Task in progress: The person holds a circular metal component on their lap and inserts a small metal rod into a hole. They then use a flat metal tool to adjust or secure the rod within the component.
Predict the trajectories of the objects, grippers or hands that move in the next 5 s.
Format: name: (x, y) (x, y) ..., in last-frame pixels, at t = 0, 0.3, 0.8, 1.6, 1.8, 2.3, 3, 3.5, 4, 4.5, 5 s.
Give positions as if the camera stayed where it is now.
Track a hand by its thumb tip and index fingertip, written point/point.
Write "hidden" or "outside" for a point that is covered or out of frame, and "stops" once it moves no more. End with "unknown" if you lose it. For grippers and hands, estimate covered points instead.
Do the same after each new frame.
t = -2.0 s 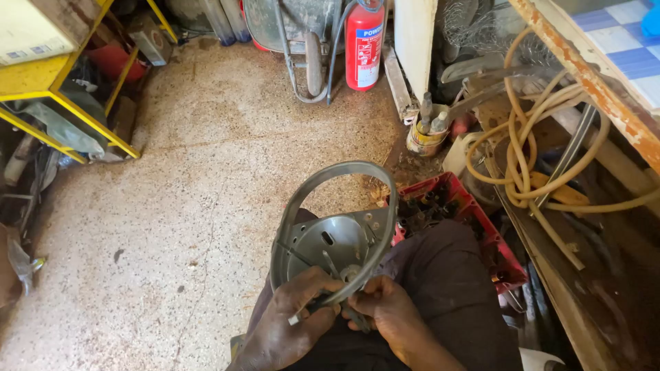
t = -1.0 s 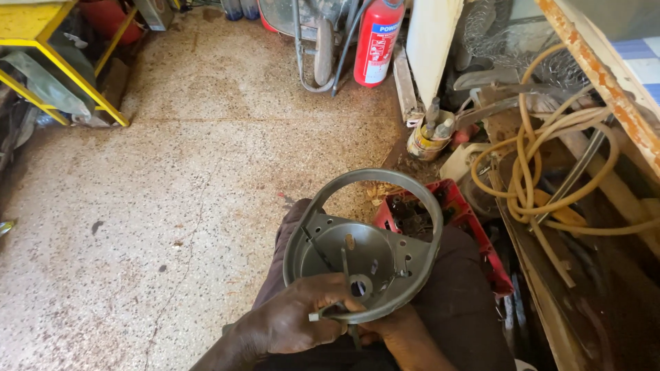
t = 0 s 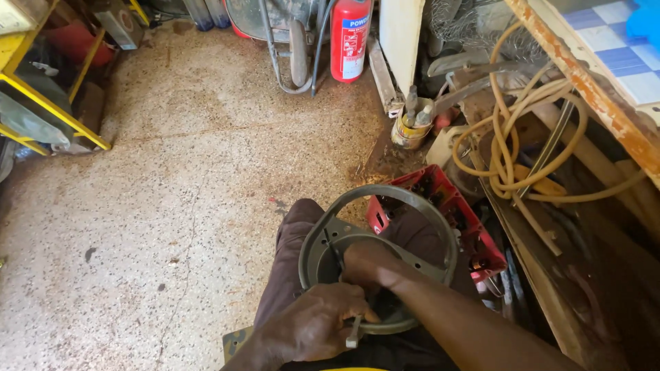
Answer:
flat light grey strip with square head: (355, 331) (351, 307) (358, 293) (348, 303) (346, 295) (343, 253) (338, 262) (347, 258) (351, 271) (345, 267) (352, 279)
thin black rod-like strip: (352, 252) (355, 246) (370, 259) (377, 255) (377, 239) (373, 231) (369, 257) hidden hidden hidden hidden
left hand: (371, 329)/(378, 326) (359, 320)/(378, 300) (355, 324)/(364, 307) (367, 315)/(368, 299) (366, 306)/(366, 291) (365, 284)/(366, 278) (365, 286)/(366, 274) (361, 289)/(362, 273) (358, 291)/(361, 280) (356, 286)/(355, 280) (365, 293)/(370, 283)
right hand: (344, 277)/(357, 275) (347, 257)/(357, 262) (362, 270)/(380, 286) (371, 267)/(379, 279) (368, 253)/(375, 262) (373, 237)/(359, 238) (374, 261)/(367, 267) (386, 267)/(369, 279) (403, 257)/(387, 269) (375, 264)/(368, 282) (379, 271)/(356, 273)

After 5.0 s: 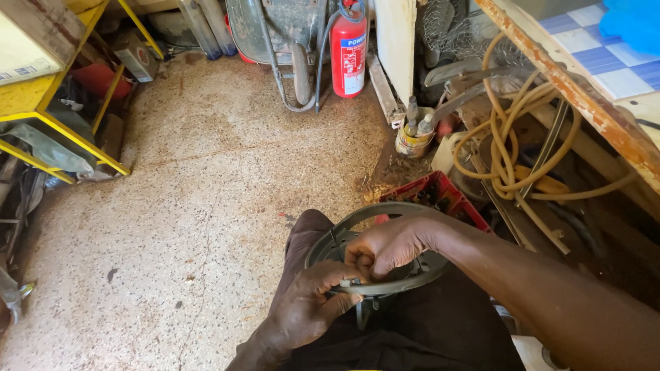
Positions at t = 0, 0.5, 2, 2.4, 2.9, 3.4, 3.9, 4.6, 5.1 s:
flat light grey strip with square head: (350, 282) (353, 288) (401, 292) (418, 325) (436, 344) (429, 334) (416, 350) (402, 304) (379, 273)
left hand: (362, 295)/(368, 286) (366, 297)/(370, 284) (370, 296)/(392, 284) (382, 309)/(410, 298) (391, 323)/(422, 312) (393, 332)/(416, 306) (409, 343)/(404, 326) (388, 302)/(390, 308) (373, 281)/(385, 300)
right hand: (380, 276)/(357, 279) (375, 215)/(373, 212) (405, 315)/(408, 307) (429, 346)/(418, 329) outside/(432, 350) (449, 370)/(433, 352) (442, 364)/(429, 352) (431, 333)/(422, 316) (405, 318)/(403, 302)

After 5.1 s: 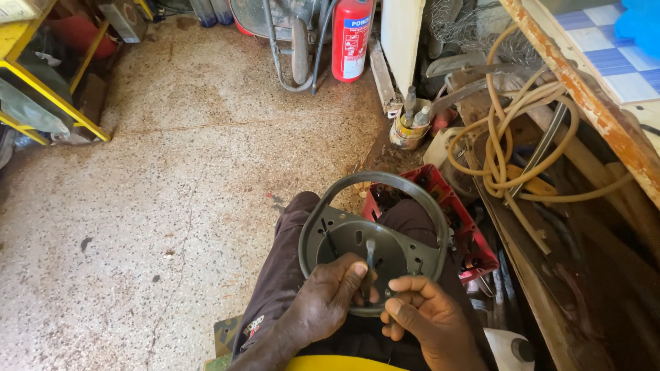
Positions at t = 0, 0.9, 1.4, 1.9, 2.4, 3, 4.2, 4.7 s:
flat light grey strip with square head: (370, 259) (369, 259) (373, 287) (373, 269) (372, 262) (379, 272) (390, 296) (393, 267)
thin black rod-like strip: (389, 295) (388, 286) (391, 287) (393, 291) (389, 289) (402, 298) hidden (383, 328)
left hand: (364, 266)/(374, 286) (365, 271)/(377, 266) (370, 287)/(388, 283) (379, 277)/(379, 277) (375, 269)/(373, 273) (374, 284)/(381, 280) (375, 344)/(368, 293) (352, 281)/(342, 302)
right hand: (391, 305)/(390, 289) (393, 302)/(389, 281) (392, 296)/(392, 283) (395, 301)/(392, 299) (390, 304)/(392, 297) (403, 306)/(393, 298) (400, 366)/(400, 369) (408, 333)/(408, 356)

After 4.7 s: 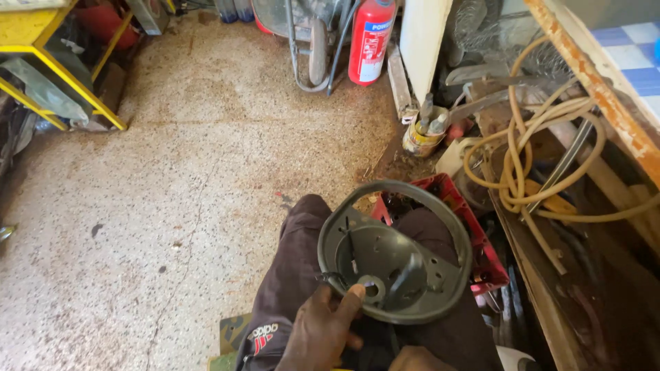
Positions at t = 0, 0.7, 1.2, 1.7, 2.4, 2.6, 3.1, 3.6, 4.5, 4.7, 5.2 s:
round grey metal component with loop handle: (394, 253) (448, 195) (343, 244) (401, 262) (405, 268) (408, 273) (389, 241) (396, 282) (389, 292) stops
flat light grey strip with square head: (405, 276) (334, 222) (367, 173) (386, 181) (386, 216) (393, 218) (401, 167) (416, 203) (431, 196) (432, 198) (450, 204)
thin black rod-like strip: (393, 337) (337, 163) (296, 188) (358, 164) (355, 169) (363, 174) (393, 133) (402, 176) hidden hidden (398, 198)
left hand: (364, 287)/(351, 308) (326, 191)/(329, 179) (337, 185)/(359, 176) (349, 189)/(355, 204) (371, 207)/(364, 211) (377, 208)/(371, 213) (381, 172)/(382, 174) (395, 227)/(381, 209) (392, 228)/(385, 214) (397, 223)/(388, 217) (396, 225)/(391, 223)
right hand: (414, 342)/(413, 364) (443, 249)/(437, 234) (366, 192)/(396, 128) (425, 194)/(428, 180) (426, 208)/(426, 202) (426, 210)/(431, 203) (427, 189)/(429, 191) (426, 231)/(446, 231) (414, 217)/(409, 222) (414, 221)/(407, 221) (432, 223)/(424, 224)

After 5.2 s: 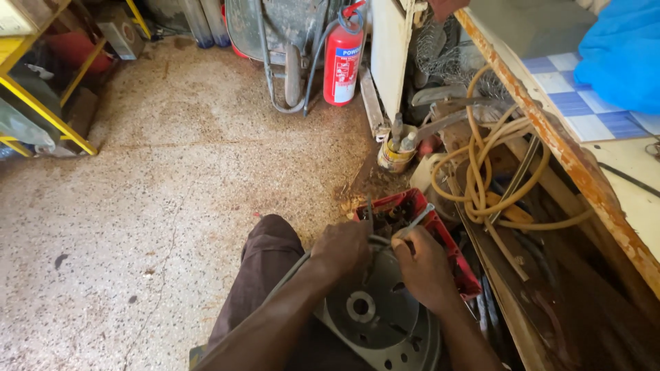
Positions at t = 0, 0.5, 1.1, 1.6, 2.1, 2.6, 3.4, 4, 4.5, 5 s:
flat light grey strip with square head: (417, 221) (408, 220) (402, 209) (397, 213) (391, 207) (385, 208) (383, 210) (384, 209) (385, 208) (389, 208)
thin black rod-like strip: (369, 216) (381, 219) (381, 219) (381, 206) (376, 201) (379, 202) (370, 258) stops
left hand: (368, 243)/(363, 242) (371, 246)/(378, 234) (384, 228)/(378, 231) (376, 224)/(373, 227) (378, 218)/(374, 223) (376, 221)/(375, 218) (379, 231)/(378, 226) (380, 231)/(381, 221) (379, 231)/(380, 221) (382, 231)/(385, 220)
right hand: (400, 240)/(394, 241) (397, 242)/(388, 240) (393, 237)/(389, 236) (390, 239)/(388, 239) (386, 234)/(385, 231) (381, 233)/(382, 230) (381, 235)/(378, 228) (382, 237)/(378, 227) (385, 230)/(383, 216) (390, 229)/(389, 216)

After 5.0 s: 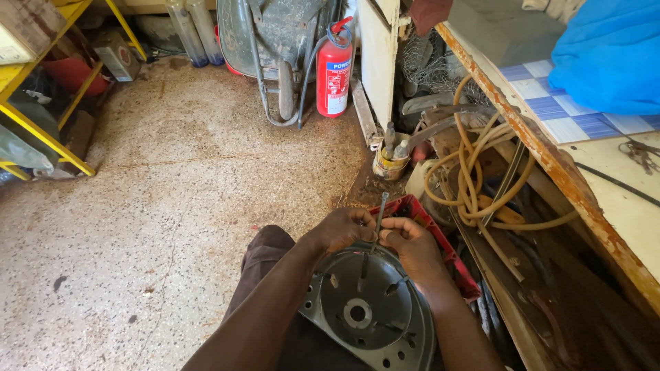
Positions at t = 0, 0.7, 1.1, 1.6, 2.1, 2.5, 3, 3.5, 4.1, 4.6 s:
flat light grey strip with square head: (381, 215) (383, 217) (385, 225) (387, 299) (377, 291) (373, 290) (393, 241) (393, 233) (398, 247) (399, 243)
thin black rod-like strip: (365, 264) (364, 265) (365, 264) (364, 267) (364, 269) (363, 268) (365, 268) (368, 269) (381, 231) (383, 231)
left hand: (375, 238)/(377, 228) (374, 240)/(377, 231) (372, 244)/(375, 237) (369, 248)/(374, 243) (369, 247)/(376, 241) (369, 245)/(374, 239) (372, 235)/(376, 235) (372, 239)/(377, 234) (380, 245)/(380, 238) (384, 242)/(379, 242)
right hand: (382, 236)/(380, 223) (379, 232)/(380, 220) (383, 234)/(380, 228) (382, 288)/(379, 276) (376, 303)/(383, 246) (372, 303)/(374, 251) (407, 237)/(385, 229) (400, 226)/(392, 219) (395, 237)/(379, 231) (396, 249)/(388, 235)

